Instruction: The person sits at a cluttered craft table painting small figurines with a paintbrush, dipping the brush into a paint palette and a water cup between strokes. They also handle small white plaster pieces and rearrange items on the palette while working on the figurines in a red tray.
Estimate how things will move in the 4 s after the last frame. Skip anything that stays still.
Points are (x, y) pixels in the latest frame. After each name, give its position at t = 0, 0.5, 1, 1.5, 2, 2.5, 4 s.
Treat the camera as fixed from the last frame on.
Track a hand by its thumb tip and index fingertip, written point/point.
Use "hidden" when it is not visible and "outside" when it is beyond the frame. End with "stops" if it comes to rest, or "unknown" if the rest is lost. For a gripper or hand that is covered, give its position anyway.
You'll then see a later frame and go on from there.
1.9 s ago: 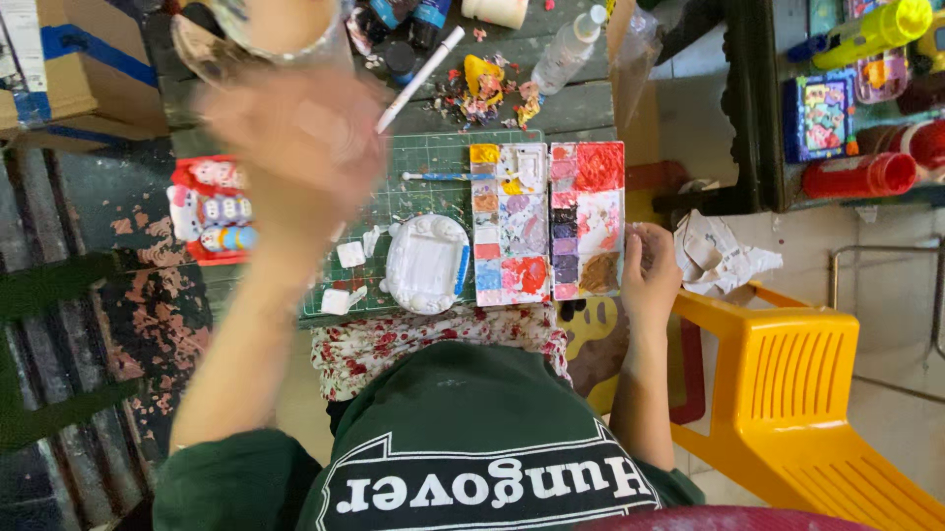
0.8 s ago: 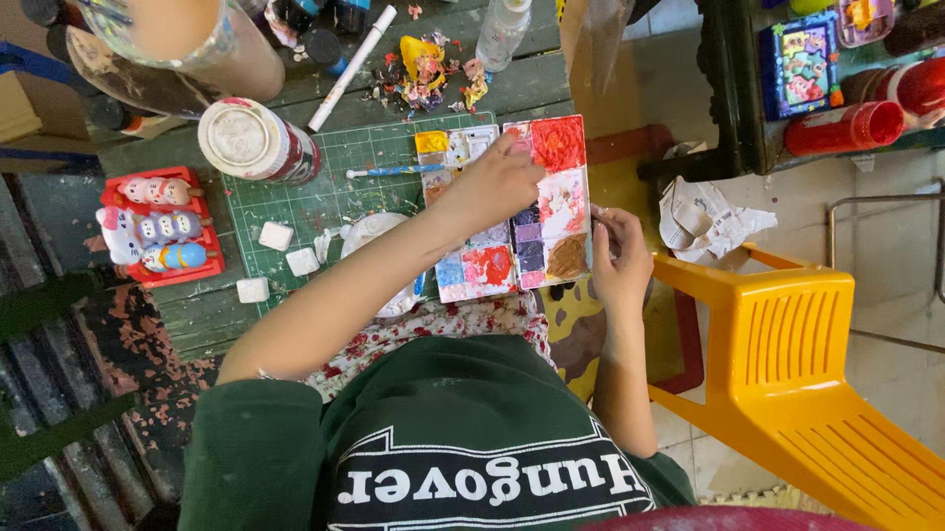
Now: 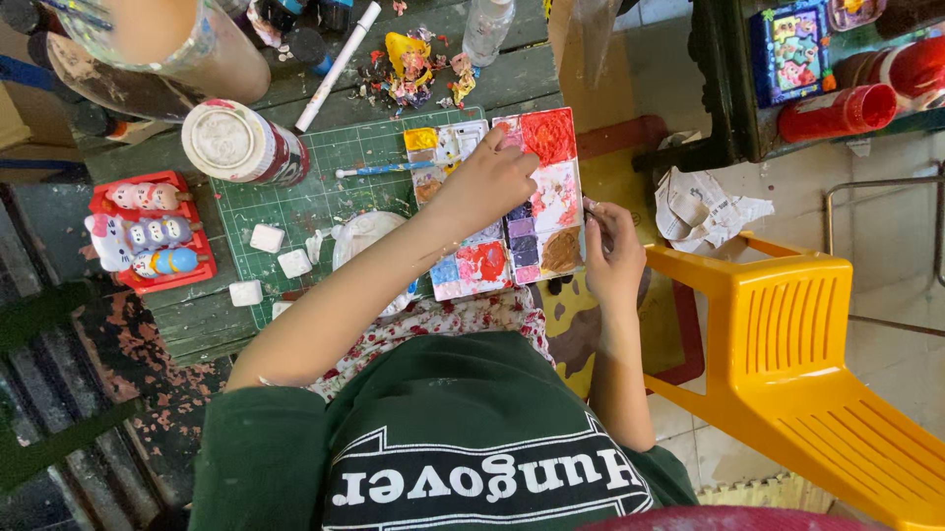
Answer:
left hand: (515, 188)/(512, 196) (477, 198)/(490, 189) (411, 296)/(415, 283) (342, 344)/(337, 326) (330, 331)/(323, 326) (303, 329)/(295, 323) (189, 41)/(218, 40)
right hand: (592, 222)/(599, 208) (594, 222)/(602, 208) (584, 213)/(593, 198) (536, 196)/(519, 179) (498, 276)/(495, 271) (483, 293)/(485, 283) outside

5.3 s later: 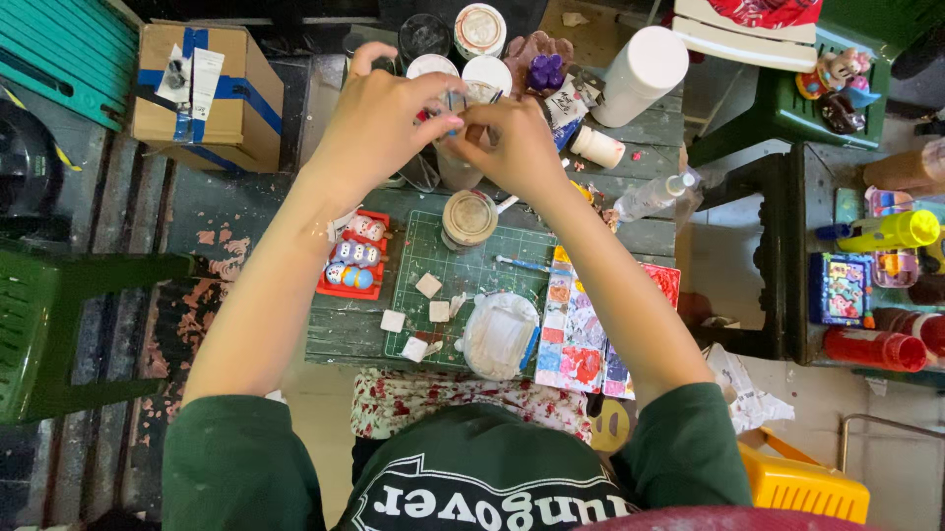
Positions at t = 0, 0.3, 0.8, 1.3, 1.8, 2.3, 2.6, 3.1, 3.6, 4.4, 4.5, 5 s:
blue-handled paintbrush: (455, 130) (516, 117) (702, 318) (602, 443) (569, 453) (584, 465) (662, 445) (647, 351) (641, 348) (657, 354) (650, 352) (640, 348)
left hand: (457, 126)/(458, 93) (421, 202)/(418, 177) (512, 351)/(513, 344) (502, 376)/(508, 362) (479, 435)/(488, 422) (450, 431)/(450, 416) (496, 437)/(494, 426) (545, 348)/(554, 339) (542, 352)/(547, 343) stops
right hand: (453, 144)/(460, 130) (512, 126)/(515, 116) (716, 315)/(713, 312) (607, 440)/(616, 439) (573, 460)/(582, 462) (593, 474)/(597, 469) (669, 454)/(671, 442) (651, 354)/(657, 353) (645, 349)/(650, 343) (666, 358)/(670, 352) (660, 359)/(664, 354) (643, 351)/(645, 344)

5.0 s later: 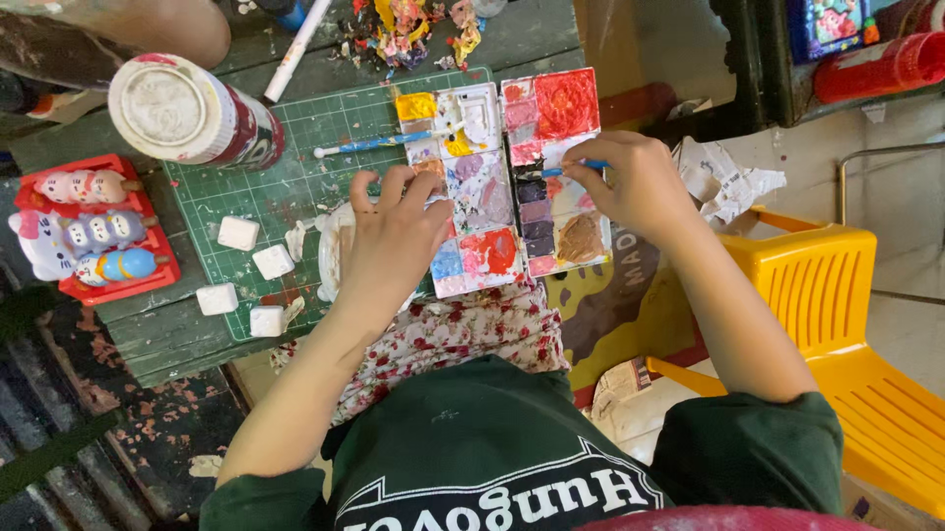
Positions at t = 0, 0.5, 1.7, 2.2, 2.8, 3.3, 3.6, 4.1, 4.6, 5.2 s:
blue-handled paintbrush: (567, 170) (571, 169) (566, 168) (571, 163) (563, 169) (574, 164) (605, 156) (688, 148) (562, 157) (513, 192)
right hand: (570, 171)/(572, 161) (574, 168)/(575, 162) (563, 169)/(570, 161) (568, 167)/(570, 159) (565, 173)/(573, 165) (573, 165)/(577, 161) (611, 157)/(612, 153) (694, 150)/(665, 172) (568, 173)/(573, 157) (542, 182)/(533, 166)

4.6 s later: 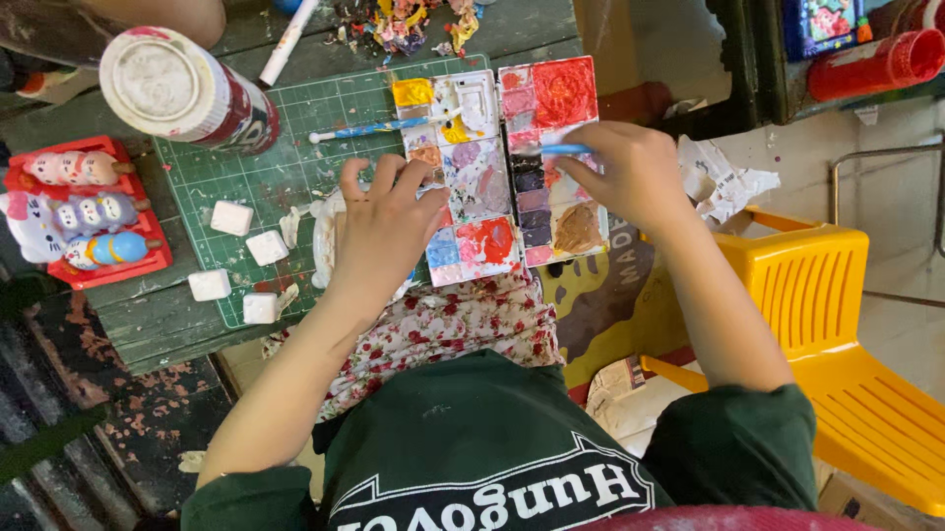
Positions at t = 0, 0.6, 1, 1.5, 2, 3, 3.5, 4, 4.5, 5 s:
blue-handled paintbrush: (558, 149) (509, 185) (516, 176) (540, 166) (576, 138) (540, 187) (566, 195) (543, 191) (559, 199) (603, 144)
right hand: (565, 165)/(570, 149) (538, 175)/(529, 158) (538, 168)/(538, 144) (555, 169)/(555, 146) (570, 152)/(580, 121) (552, 203)/(564, 212) (567, 202)/(583, 208) (549, 207)/(560, 214) (558, 204)/(572, 214) (618, 168)/(624, 162)

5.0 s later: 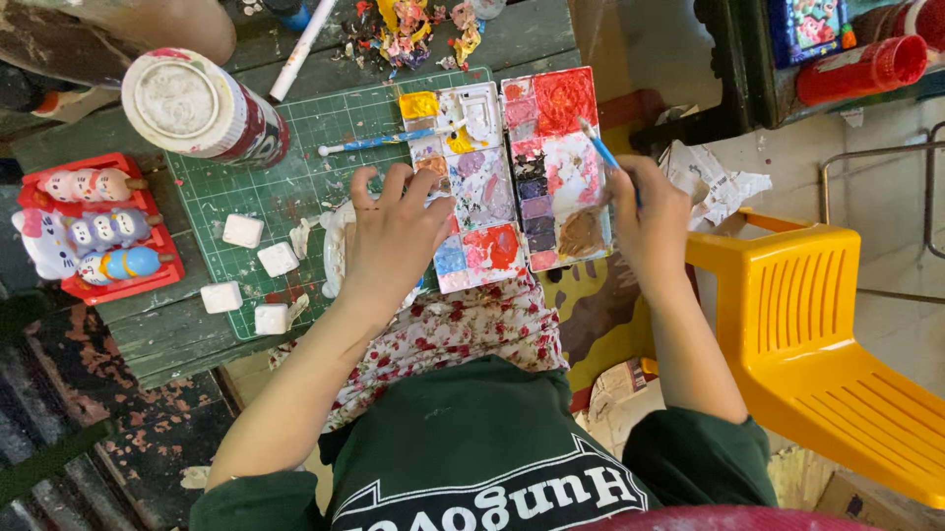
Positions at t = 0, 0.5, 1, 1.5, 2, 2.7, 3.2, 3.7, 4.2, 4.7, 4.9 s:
blue-handled paintbrush: (602, 150) (537, 140) (576, 124) (527, 194) (521, 198) (532, 187) (533, 174) (559, 143) (587, 117) (562, 159) (563, 167)
left hand: (447, 227)/(447, 208) (446, 224)/(448, 206) (447, 223)/(448, 204) (442, 222)/(447, 205) (443, 219)/(447, 206) (443, 219)/(446, 207) (444, 217)/(445, 208) (445, 218)/(446, 209) (472, 215)/(470, 185) (482, 234)/(478, 227) (479, 245)/(479, 233)
right hand: (617, 174)/(623, 168) (533, 165)/(557, 162) (555, 164)/(575, 156) (556, 183)/(548, 176) (555, 185)/(546, 172) (560, 181)/(546, 170) (565, 175)/(548, 164) (558, 176)/(557, 161) (559, 184)/(563, 166) (537, 225)/(548, 210) (537, 229)/(545, 213)

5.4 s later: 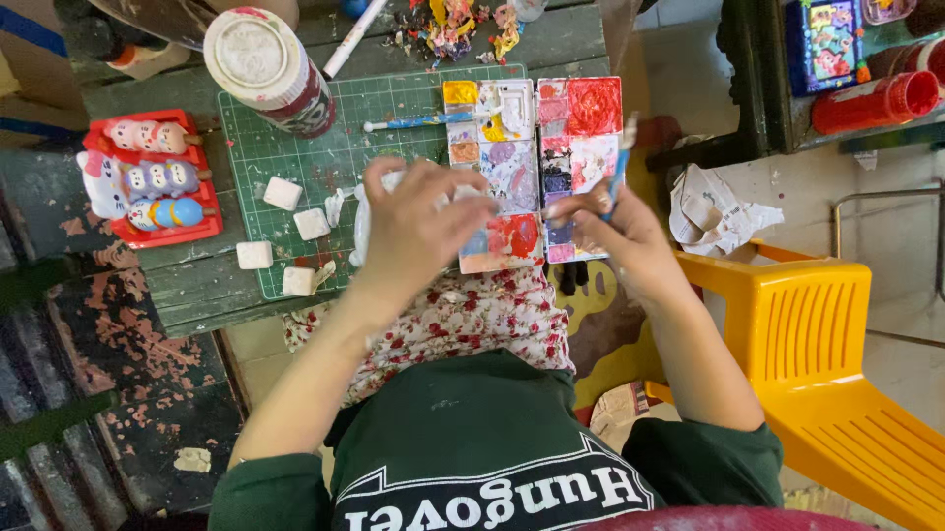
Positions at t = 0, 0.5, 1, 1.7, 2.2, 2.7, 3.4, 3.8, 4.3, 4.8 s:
blue-handled paintbrush: (619, 170) (573, 152) (589, 170) (585, 178) (586, 166) (557, 176) (552, 175) (537, 172) (562, 162) (587, 163)
left hand: (486, 213)/(490, 202) (401, 5)/outside (459, 218)/(466, 204) (471, 219)/(479, 202) (469, 212)/(472, 198) (469, 214)/(473, 195) (466, 215)/(473, 197) (465, 216)/(473, 192) (467, 214)/(473, 195) (463, 219)/(470, 200)
right hand: (580, 218)/(588, 207) (574, 174)/(586, 165) (606, 176)/(616, 174) (621, 191)/(602, 177) (620, 174)/(607, 164) (560, 187)/(562, 170) (562, 188)/(562, 170) (560, 186)/(564, 174) (567, 180)/(570, 163) (611, 164)/(610, 154)

